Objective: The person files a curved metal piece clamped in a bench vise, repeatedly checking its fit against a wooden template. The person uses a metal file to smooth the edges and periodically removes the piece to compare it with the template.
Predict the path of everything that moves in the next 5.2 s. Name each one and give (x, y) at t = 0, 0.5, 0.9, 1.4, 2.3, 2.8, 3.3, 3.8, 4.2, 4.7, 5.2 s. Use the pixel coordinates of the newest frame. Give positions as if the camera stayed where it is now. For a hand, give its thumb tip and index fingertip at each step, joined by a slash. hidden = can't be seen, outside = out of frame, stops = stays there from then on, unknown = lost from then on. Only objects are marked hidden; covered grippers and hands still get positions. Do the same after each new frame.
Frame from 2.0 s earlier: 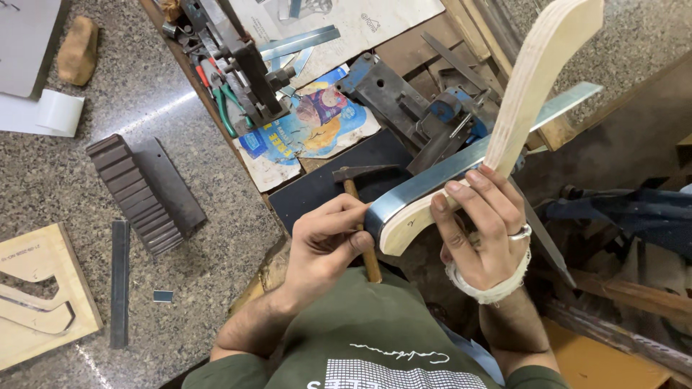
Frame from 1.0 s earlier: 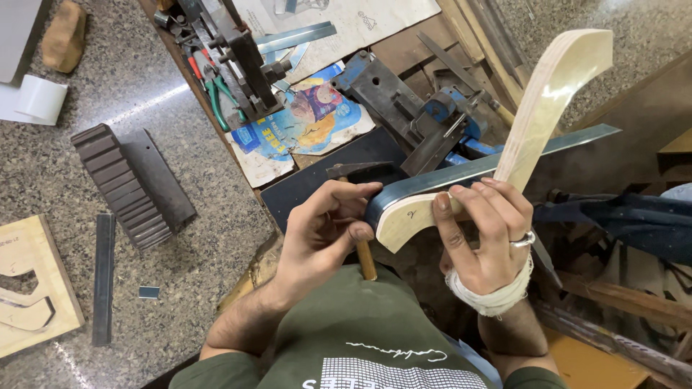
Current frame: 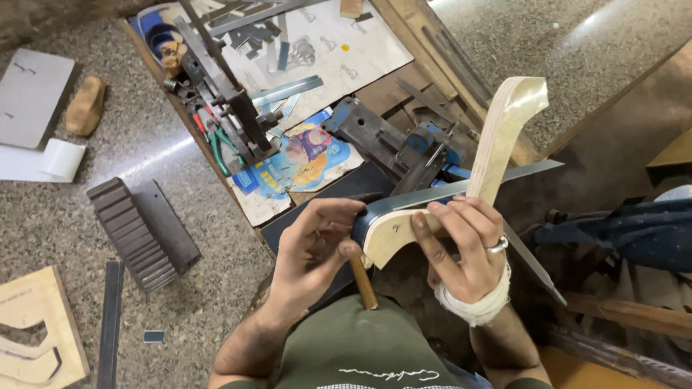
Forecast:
bent blue steel strip: (449, 190) (477, 188) (433, 175) (347, 116) (335, 220) (389, 168) (363, 121) (362, 119) (362, 123) (358, 120) (365, 118)
curved plywood template: (481, 192) (503, 205) (470, 195) (301, 235) stops
long steel lever of the blue bender: (532, 263) (532, 263) (532, 263) (532, 263) (532, 263) (532, 263) (516, 213) (511, 216) (509, 224) (498, 231) (499, 240)
left hand: (358, 242)/(356, 206) (364, 263)/(368, 222) (345, 258)/(352, 235) (329, 233)/(329, 212) (387, 241)/(418, 218) (375, 186)/(387, 161) (355, 141)/(364, 122) (351, 140)/(363, 126) (348, 139)/(359, 127) (350, 136)/(357, 127) (358, 131)/(359, 119)
right hand: (428, 234)/(413, 211) (430, 261)/(418, 233) (409, 244)/(397, 230) (321, 268)/(312, 264) (426, 243)/(430, 232) (499, 245)/(518, 222) (533, 287)/(545, 292) (538, 284)/(549, 289) (527, 282)/(538, 287) (522, 284)/(533, 286) (518, 282)/(532, 279)

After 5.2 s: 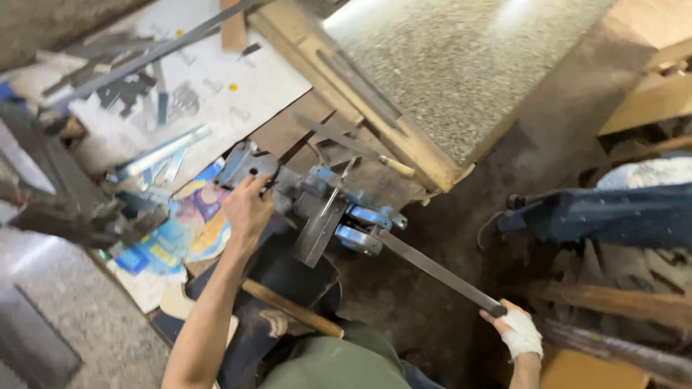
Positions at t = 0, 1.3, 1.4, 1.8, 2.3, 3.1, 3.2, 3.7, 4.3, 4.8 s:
bent blue steel strip: (272, 173) (257, 281) (245, 290) (229, 259) (207, 250) (241, 235) (260, 240) (340, 278) (366, 325) (370, 322)
curved plywood template: (222, 324) (222, 324) (222, 324) (222, 324) (227, 311) (304, 318) (317, 325) (401, 324) (406, 336) (403, 334)
long steel lever of the blue bender: (441, 273) (435, 322) stops
left hand: (268, 187)/(266, 175) (217, 308)/(225, 291) (208, 305)/(216, 288) (200, 329)/(211, 314) (156, 342)/(166, 324) (148, 332)/(173, 309) (160, 333)/(186, 313) (233, 349)/(254, 338) (261, 384)/(296, 351) outside/(291, 358)
right hand: (477, 306)/(492, 298) (240, 380)/(245, 367) (226, 375)/(233, 364) (209, 369)/(210, 357) (232, 333)/(208, 322) (279, 345)/(270, 327) (286, 349)/(278, 331) (364, 350)/(352, 335) (344, 356)/(333, 360) (341, 363)/(329, 361)

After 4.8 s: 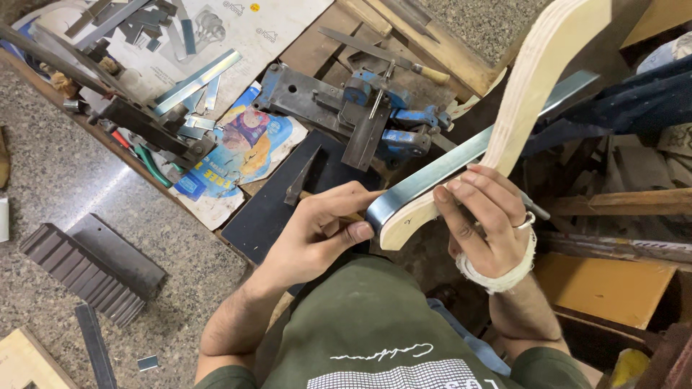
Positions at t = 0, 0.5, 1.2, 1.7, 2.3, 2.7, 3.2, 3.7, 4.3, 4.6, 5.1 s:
bent blue steel strip: (470, 149) (463, 146) (413, 137) (323, 70) (328, 46) (329, 50) (327, 52) (323, 48) (310, 34) (312, 58) (263, 118)
curved plywood template: (498, 162) (491, 158) (456, 151) (300, 234) (280, 239) (280, 239) (280, 239) (280, 239) (280, 239) (280, 239) (268, 235)
long steel lever of the blue bender: (524, 200) (524, 200) (524, 200) (524, 200) (475, 165) (493, 179) (479, 182) (487, 192) (474, 176) (510, 185) (510, 185)
left hand: (373, 231)/(391, 200) (370, 233)/(386, 200) (337, 219)/(350, 198) (296, 170)/(294, 150) (300, 121)/(308, 103) (301, 118)/(309, 100) (302, 122)/(308, 102) (304, 121)/(306, 103) (288, 128)/(289, 116) (271, 172)/(265, 157) (212, 235)/(211, 225)
right hand: (438, 199)/(434, 188) (428, 195)/(427, 185) (400, 186)/(393, 179) (303, 267)/(283, 259) (499, 202)/(516, 188) (545, 211)/(559, 209) (523, 213)/(536, 213) (527, 219)/(537, 216) (501, 183)/(507, 166) (441, 177)/(444, 162) (280, 262)/(268, 253)

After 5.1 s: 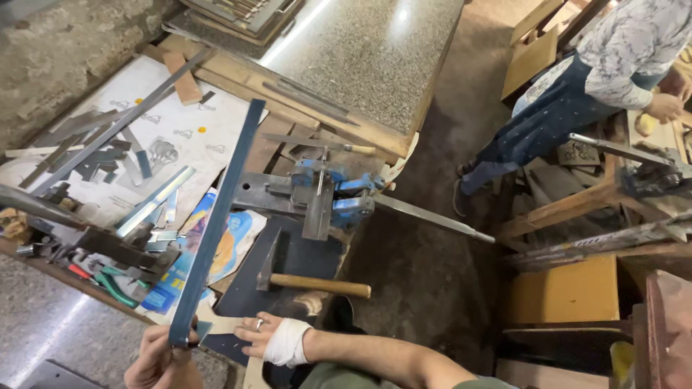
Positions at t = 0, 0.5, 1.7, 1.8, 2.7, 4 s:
bent blue steel strip: (220, 216) (217, 230) (367, 227) (365, 228) (381, 221) (393, 218)
curved plywood template: (243, 327) (287, 316) (402, 226) (402, 228) (405, 229) (407, 237)
left hand: (186, 342)/(183, 333) (177, 364)/(174, 346) (314, 317)/(318, 296) (316, 317)/(321, 297) (325, 321)/(325, 283) (322, 322)/(312, 275)
right hand: (261, 353)/(246, 347) (282, 354)/(263, 350) (372, 278)/(359, 265) (374, 283)/(359, 265) (372, 275)/(358, 265) (374, 294)/(370, 269)

